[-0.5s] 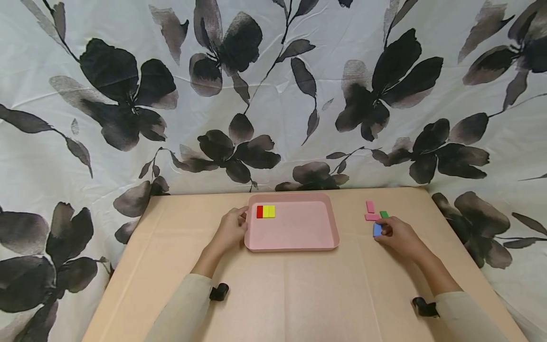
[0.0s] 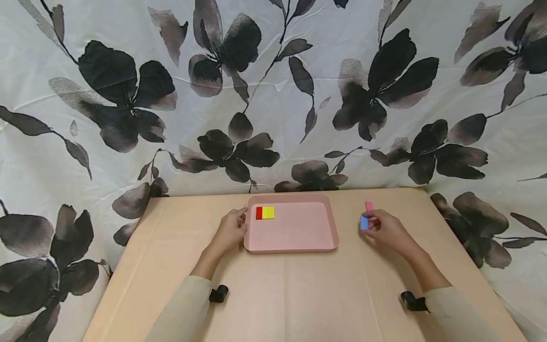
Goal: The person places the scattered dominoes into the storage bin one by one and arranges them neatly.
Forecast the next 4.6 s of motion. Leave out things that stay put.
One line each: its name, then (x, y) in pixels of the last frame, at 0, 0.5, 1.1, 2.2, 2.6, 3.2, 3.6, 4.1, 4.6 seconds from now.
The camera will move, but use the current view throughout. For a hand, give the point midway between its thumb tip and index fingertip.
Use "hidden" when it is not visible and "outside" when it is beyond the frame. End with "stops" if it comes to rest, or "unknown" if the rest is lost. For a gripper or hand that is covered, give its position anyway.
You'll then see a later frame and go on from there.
blue domino: (364, 223) (342, 214) (313, 206) (282, 205) (281, 206) (278, 208) (278, 208) (278, 212) (277, 212)
right hand: (364, 226) (341, 217) (311, 209) (280, 207) (277, 209) (274, 211) stops

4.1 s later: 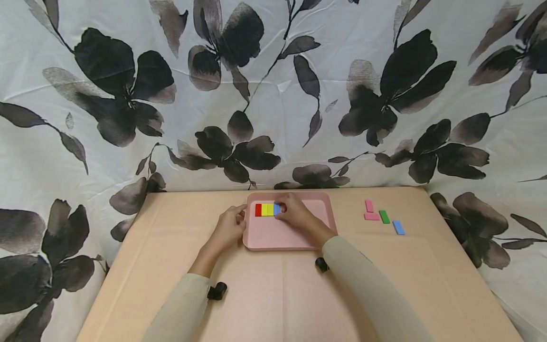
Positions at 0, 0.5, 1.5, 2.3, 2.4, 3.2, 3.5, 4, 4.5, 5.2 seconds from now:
blue domino: (398, 228) (398, 228) (398, 228) (398, 228) (398, 228) (398, 228) (398, 221) (398, 223) (398, 223) (391, 216)
right hand: (272, 211) (270, 209) (295, 216) (342, 214) (348, 213) (392, 216) (395, 222) (397, 224) (396, 224) (390, 218)

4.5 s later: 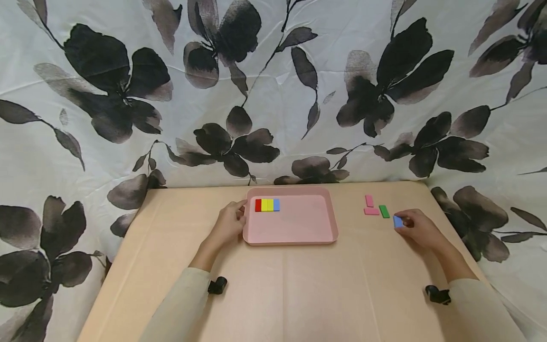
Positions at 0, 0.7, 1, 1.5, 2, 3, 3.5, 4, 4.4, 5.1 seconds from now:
blue domino: (398, 222) (392, 214) (378, 210) (346, 205) (312, 204) (285, 216) (281, 217) stops
right hand: (397, 224) (391, 217) (377, 211) (344, 206) (309, 204) (281, 217) (279, 217) (277, 214) stops

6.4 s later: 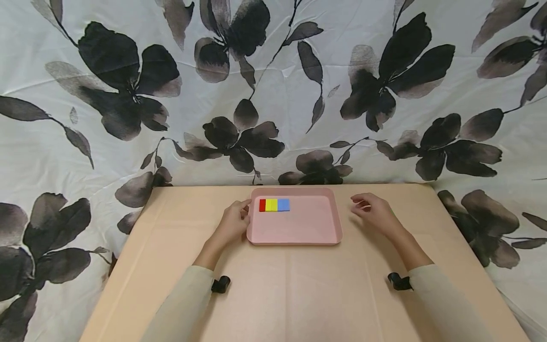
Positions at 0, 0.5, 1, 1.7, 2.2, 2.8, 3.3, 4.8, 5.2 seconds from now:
pink domino: (378, 214) (378, 214) (376, 214) (370, 215) (368, 215) (366, 214) (349, 200) (297, 202) (295, 203)
right hand: (352, 205) (372, 213) (375, 216) (367, 216) (366, 218) (366, 215) (347, 202) (293, 204) (290, 204)

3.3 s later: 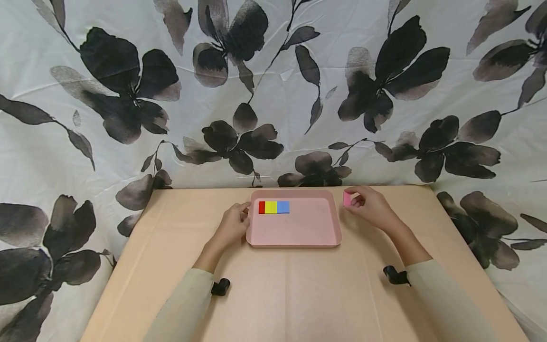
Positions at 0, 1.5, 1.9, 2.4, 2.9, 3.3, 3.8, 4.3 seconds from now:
pink domino: (347, 199) (296, 202) (294, 203) (294, 203) (294, 201) (295, 195) stops
right hand: (346, 201) (292, 205) (290, 205) (289, 206) (289, 203) (293, 199) (316, 192) (350, 189)

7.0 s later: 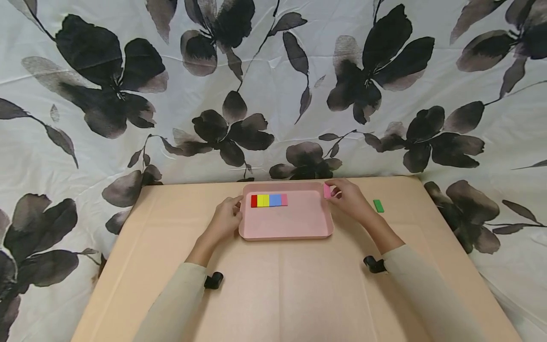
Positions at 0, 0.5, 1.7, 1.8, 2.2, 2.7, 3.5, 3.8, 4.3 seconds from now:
pink domino: (327, 191) (304, 188) (291, 196) stops
right hand: (326, 192) (301, 189) (288, 198) (287, 198) (287, 200) (287, 200) (293, 196) (312, 189) (353, 191)

